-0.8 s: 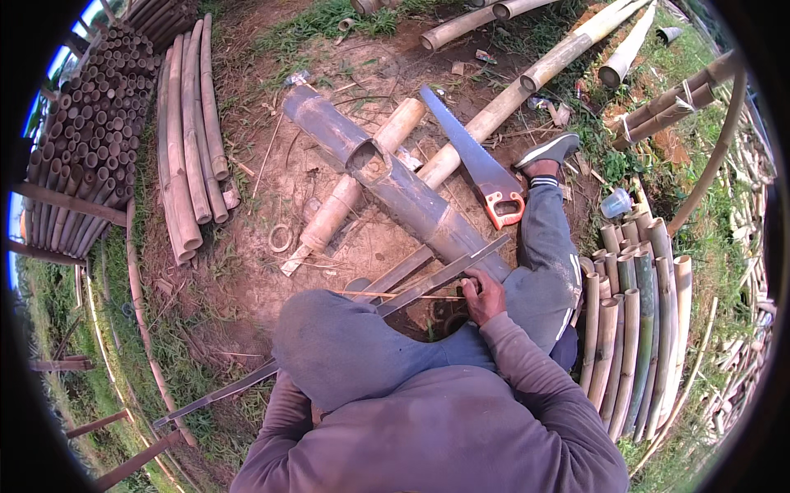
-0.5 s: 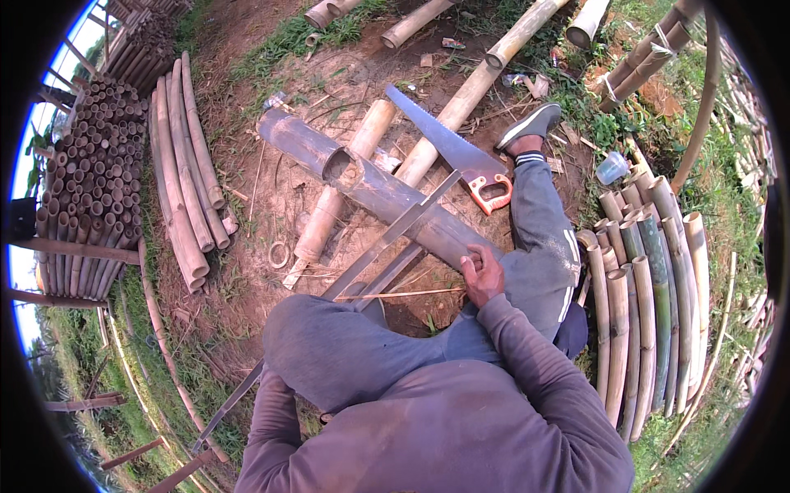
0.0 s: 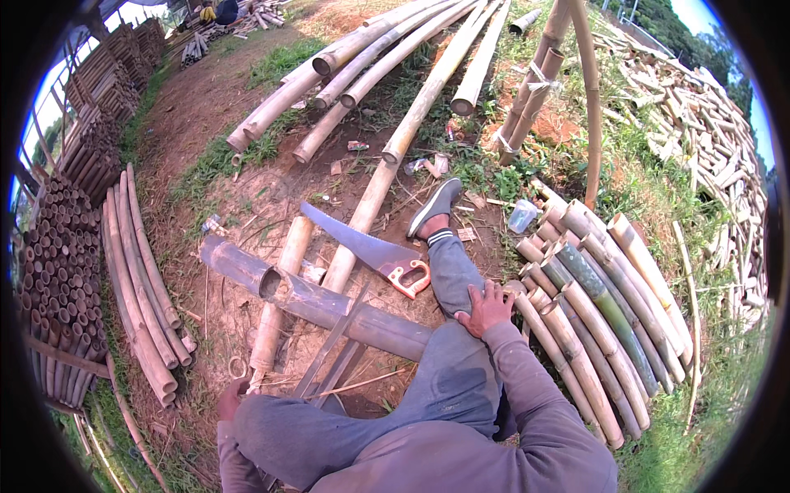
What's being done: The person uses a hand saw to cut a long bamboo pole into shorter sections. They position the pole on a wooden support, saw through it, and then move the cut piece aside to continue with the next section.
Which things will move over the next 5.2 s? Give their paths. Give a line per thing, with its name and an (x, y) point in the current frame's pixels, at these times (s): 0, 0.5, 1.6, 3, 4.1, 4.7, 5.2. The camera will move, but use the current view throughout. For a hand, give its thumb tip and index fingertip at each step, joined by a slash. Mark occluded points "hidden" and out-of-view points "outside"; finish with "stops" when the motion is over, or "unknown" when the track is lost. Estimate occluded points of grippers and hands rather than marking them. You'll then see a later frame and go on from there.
left hand: (255, 393)/(247, 383) (286, 274)/(280, 250) (288, 328)/(283, 308) (287, 330)/(285, 310) (299, 323)/(294, 302) (295, 325)/(288, 304) (291, 327)/(285, 305)
right hand: (454, 315)/(470, 287) (452, 314)/(467, 286) (460, 345)/(453, 314) (447, 313)/(454, 298) (452, 296)/(459, 283) (447, 305)/(454, 292) (443, 306)/(451, 291)

